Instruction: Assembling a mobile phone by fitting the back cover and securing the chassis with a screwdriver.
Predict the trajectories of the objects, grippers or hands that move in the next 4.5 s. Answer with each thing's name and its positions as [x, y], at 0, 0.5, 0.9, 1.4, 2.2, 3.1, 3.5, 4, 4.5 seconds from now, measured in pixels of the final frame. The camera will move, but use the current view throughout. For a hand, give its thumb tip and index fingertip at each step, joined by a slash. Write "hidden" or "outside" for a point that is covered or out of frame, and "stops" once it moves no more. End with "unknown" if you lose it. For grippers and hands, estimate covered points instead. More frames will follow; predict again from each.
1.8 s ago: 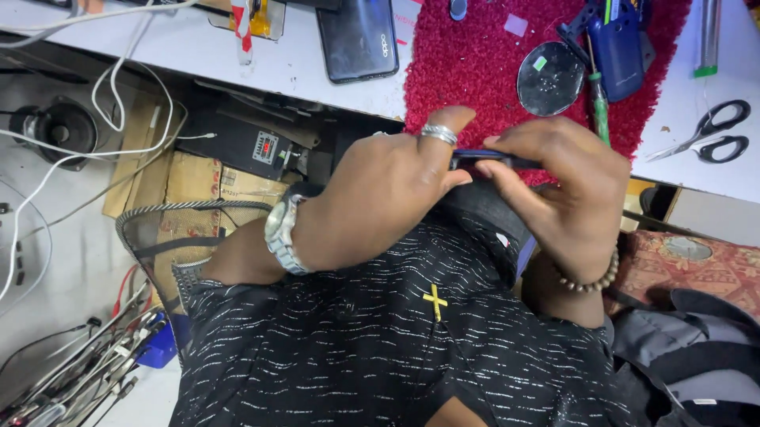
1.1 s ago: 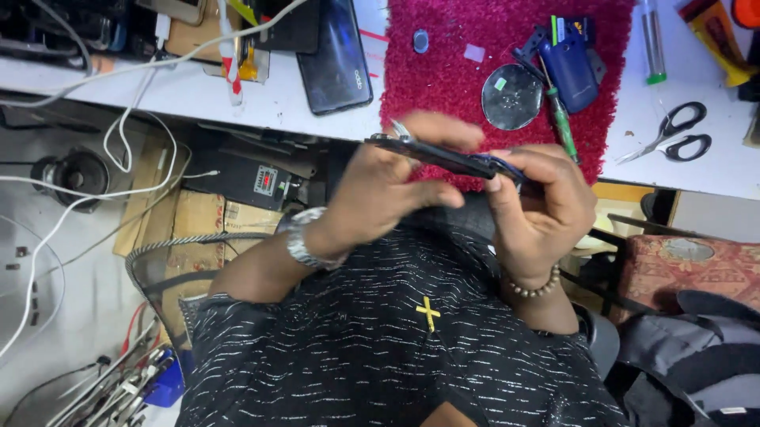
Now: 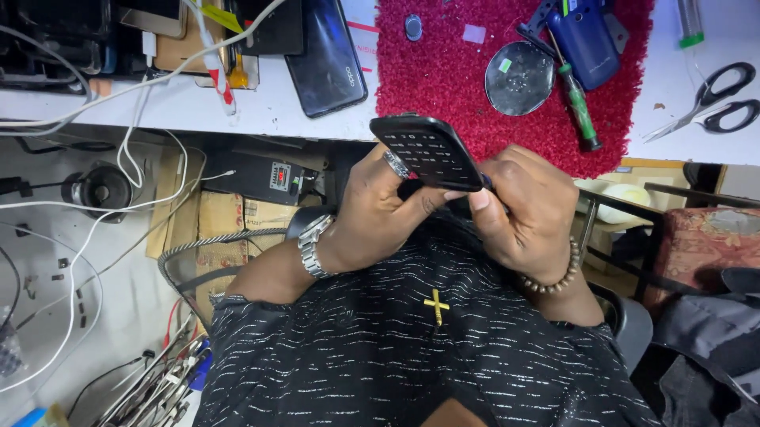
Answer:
blue and black flip phone: [457, 176] [443, 149] [427, 133] [410, 133] [392, 108] stops
green-handled screwdriver: [574, 93] [574, 93] [574, 93] [574, 93] [577, 81] [581, 36] [577, 35] [561, 39] [530, 118]
left hand: [455, 186]/[456, 166] [434, 185]/[408, 81] [420, 93]/[417, 69] [417, 156]/[420, 147] [405, 137]/[408, 137] [404, 130]/[409, 135] [405, 133]/[408, 137] stops
right hand: [478, 191]/[471, 187] [467, 154]/[486, 178] [461, 144]/[488, 168] [428, 163]/[416, 186] [598, 105]/[608, 114] [589, 23]/[658, 8] [574, 21]/[652, 4] [572, 25]/[595, 7] [534, 108]/[626, 82]

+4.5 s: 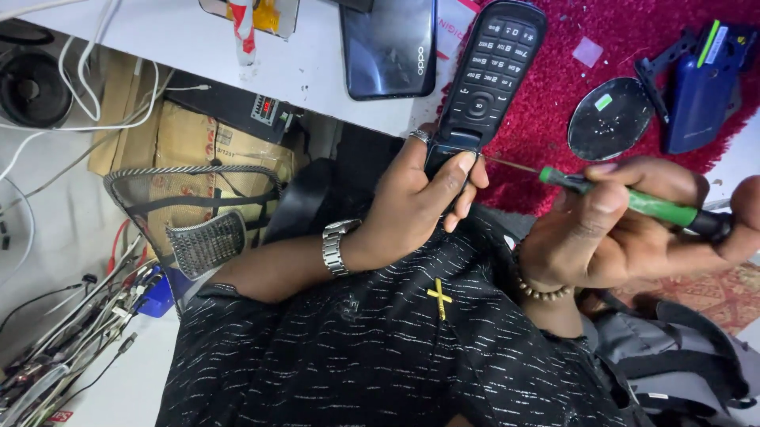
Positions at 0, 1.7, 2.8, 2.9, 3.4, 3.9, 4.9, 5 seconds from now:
blue and black flip phone: [468, 125] [476, 123] [483, 116] [484, 117] [482, 116] stops
green-handled screwdriver: [623, 198] [585, 201] [574, 197] [568, 201] [580, 189] [559, 191] [559, 208] [564, 202]
right hand: [633, 190]/[759, 213] [580, 198]/[656, 219] [543, 191]/[621, 220] [532, 182]/[615, 215] [543, 178]/[614, 214] [505, 198]/[588, 215] [519, 191]/[621, 231] [518, 185]/[646, 223]

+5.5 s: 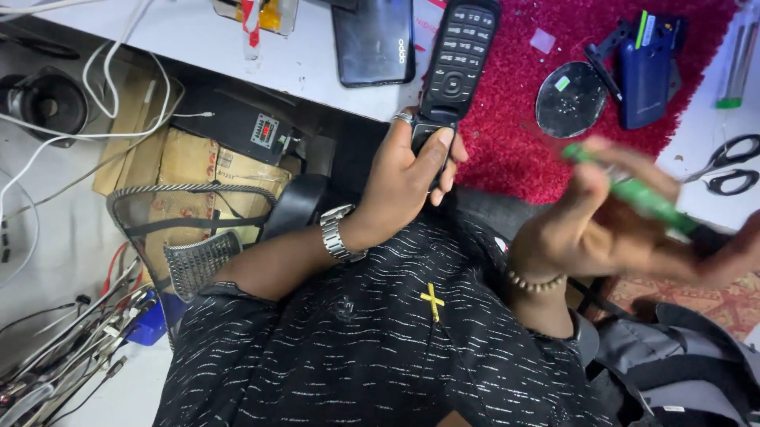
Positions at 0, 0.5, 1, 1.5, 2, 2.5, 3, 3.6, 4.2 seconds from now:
blue and black flip phone: [445, 103] [444, 108] [442, 105] [447, 109] [456, 112] stops
green-handled screwdriver: [623, 187] [605, 79] [591, 74] [627, 127] [523, 155] [517, 145] [518, 152] [523, 141] [522, 143]
left hand: [450, 133]/[447, 143] [446, 142]/[443, 131] [445, 143]/[441, 132] [448, 143]/[445, 128] [450, 149]/[443, 122] stops
right hand: [607, 148]/[738, 227] [581, 59]/[689, 83] [575, 54]/[680, 76] [607, 113]/[737, 162] [502, 140]/[601, 185] [503, 128]/[591, 172] [502, 134]/[591, 178] [510, 123]/[608, 161] [511, 124]/[602, 160]

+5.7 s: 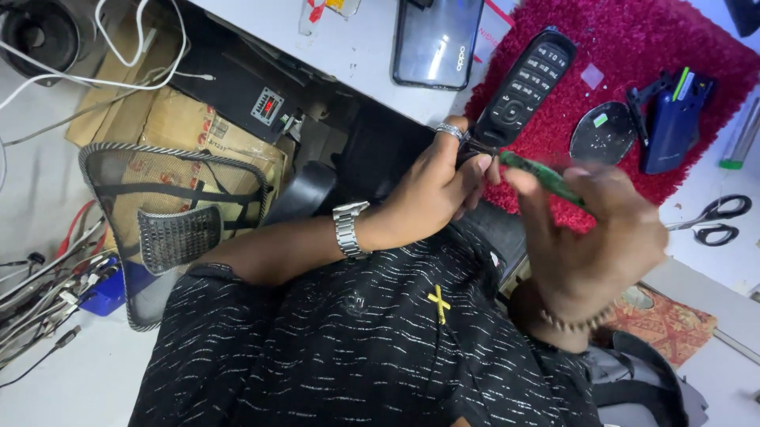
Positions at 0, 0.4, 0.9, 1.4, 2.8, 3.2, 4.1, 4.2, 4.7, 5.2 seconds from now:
blue and black flip phone: [499, 126] [501, 123] [498, 125] [497, 124] [527, 169] [499, 169] [473, 150] [483, 161] [496, 162] [532, 136]
green-handled screwdriver: [544, 176] [531, 168] [533, 169] [537, 171] [601, 96] stops
blue phone back cover: [673, 133] [673, 133] [673, 133] [673, 133] [673, 133] [673, 133] [673, 133] [673, 133] [749, 153] [756, 141]
black phone chassis frame: [645, 101] [645, 101] [645, 101] [645, 101] [645, 101] [645, 101] [645, 101] [645, 101] [645, 101] [628, 141]
left hand: [484, 161]/[481, 143] [484, 160]/[481, 135] [486, 162]/[482, 148] [488, 162]/[482, 134] [479, 169]/[500, 138] [472, 181]/[539, 183] [442, 155]/[510, 162] [456, 166]/[514, 176] [473, 164]/[526, 174] [515, 147]/[571, 142]
right hand: [518, 172]/[566, 187] [510, 175]/[540, 180] [509, 168]/[527, 159] [511, 160]/[530, 168] [483, 246]/[575, 188] [443, 251]/[519, 204] [631, 195]/[647, 191] [656, 171]/[700, 167] [707, 153]/outside [667, 172]/[675, 176]

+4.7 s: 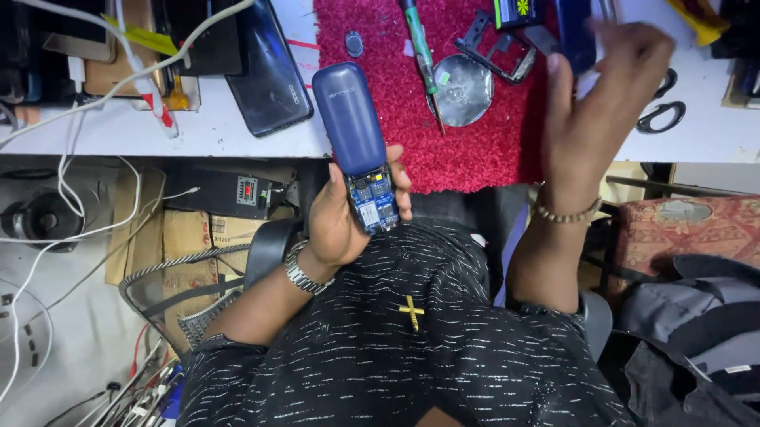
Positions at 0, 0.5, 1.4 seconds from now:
blue and black flip phone: [357, 154] [352, 121] [335, 120]
blue phone back cover: [576, 33] [561, 22] [561, 22]
black phone chassis frame: [495, 49] [475, 78] [383, 154]
left hand: [331, 166]/[399, 150] [336, 139]/[397, 109] [322, 145]/[373, 99]
right hand: [544, 53]/[591, 17] [501, 90]/[511, 89] [380, 185]/[408, 145]

